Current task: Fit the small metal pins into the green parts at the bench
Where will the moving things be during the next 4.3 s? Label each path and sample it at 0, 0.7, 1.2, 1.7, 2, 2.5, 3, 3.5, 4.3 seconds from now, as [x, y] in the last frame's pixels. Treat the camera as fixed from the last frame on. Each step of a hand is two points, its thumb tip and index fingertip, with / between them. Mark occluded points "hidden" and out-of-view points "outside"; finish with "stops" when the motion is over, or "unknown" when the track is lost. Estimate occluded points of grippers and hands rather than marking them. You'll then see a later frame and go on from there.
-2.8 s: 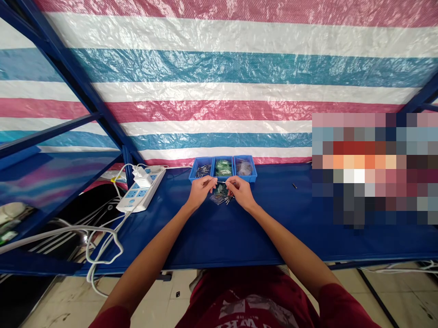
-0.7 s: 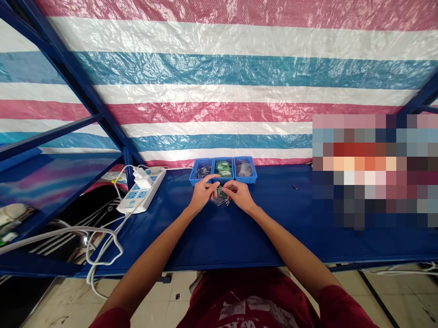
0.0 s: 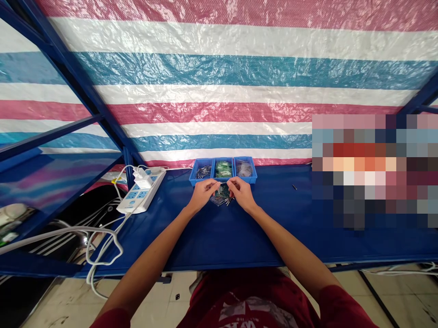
left hand: [221, 183]/[219, 190] [220, 183]/[220, 181] [219, 181]/[217, 189] [220, 183]/[220, 183] [219, 182]/[220, 182] [218, 182]/[222, 180] [219, 182]/[222, 177] [219, 182]/[218, 187] [218, 180]/[217, 188]

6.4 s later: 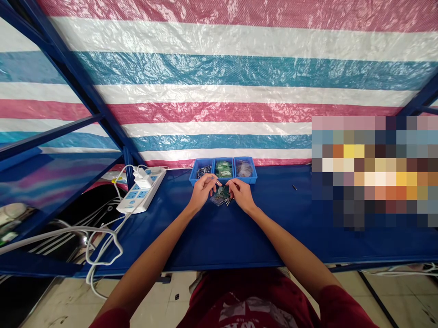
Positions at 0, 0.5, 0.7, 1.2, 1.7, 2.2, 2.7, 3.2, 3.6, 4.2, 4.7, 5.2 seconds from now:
left hand: [217, 180]/[219, 179] [219, 182]/[221, 180] [218, 182]/[220, 178] [219, 182]/[220, 179] [220, 182]/[218, 188] [221, 183]/[221, 183] [220, 182]/[222, 181] [220, 182]/[221, 180] [218, 179]/[219, 175] [221, 185]/[224, 184] [220, 183]/[222, 180] [221, 187]/[217, 194]
right hand: [229, 182]/[226, 187] [226, 185]/[225, 186] [223, 189]/[224, 191] [225, 185]/[226, 189] [227, 184]/[227, 186] [226, 184]/[226, 191] [233, 179]/[229, 183] [224, 188]/[223, 190] [227, 184]/[227, 189] [230, 182]/[227, 181] [222, 189]/[222, 192] [226, 184]/[226, 191]

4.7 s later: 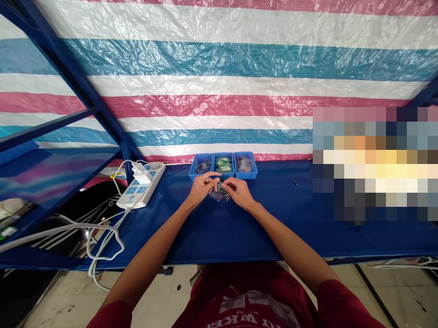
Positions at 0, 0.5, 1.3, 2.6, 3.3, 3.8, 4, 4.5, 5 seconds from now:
thin dark metal pin: hidden hidden hidden [231, 183] [226, 179] [224, 179] stops
left hand: [220, 179]/[222, 176] [221, 182]/[217, 190] [221, 184]/[222, 184] [225, 195]/[225, 193] [222, 181]/[221, 187] [222, 182]/[220, 184] [220, 179]/[219, 187] [221, 181]/[219, 181] [219, 178]/[218, 186]
right hand: [222, 185]/[222, 188] [226, 180]/[226, 187] [226, 195]/[230, 188] [231, 182]/[230, 186] [228, 177]/[228, 179] [228, 177]/[229, 185] [226, 180]/[227, 180] [227, 179]/[229, 185] [227, 180]/[227, 181]

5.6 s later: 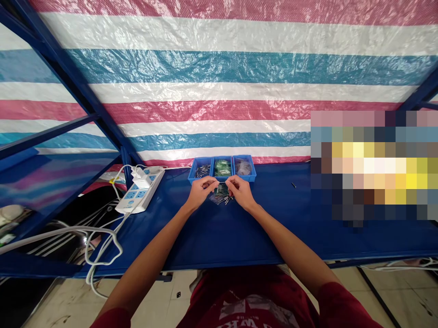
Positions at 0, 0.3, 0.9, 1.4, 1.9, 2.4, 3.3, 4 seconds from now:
left hand: [219, 183]/[218, 185] [218, 181]/[217, 188] [220, 184]/[221, 182] [217, 182]/[221, 180] [218, 183]/[220, 176] [219, 185]/[220, 182] [219, 181]/[220, 182] [218, 181]/[218, 178]
right hand: [226, 182]/[227, 185] [224, 184]/[225, 186] [225, 184]/[225, 189] [231, 178]/[228, 182] [222, 187]/[221, 187] [226, 182]/[225, 188] [222, 184]/[224, 195] [221, 189]/[220, 189]

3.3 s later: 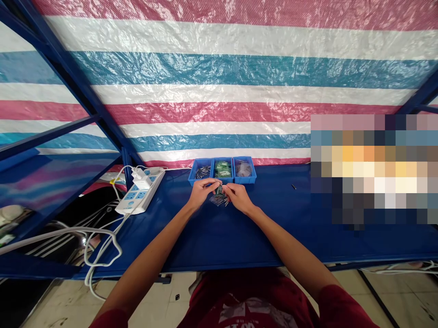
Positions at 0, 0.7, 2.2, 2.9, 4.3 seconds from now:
left hand: [219, 183]/[221, 184] [218, 182]/[219, 179] [213, 182]/[215, 181] [222, 200]/[222, 195] [223, 197]/[223, 195]
right hand: [223, 186]/[224, 197] [221, 190]/[220, 190] [230, 182]/[228, 187] [230, 194]/[237, 188] [235, 190]/[236, 190]

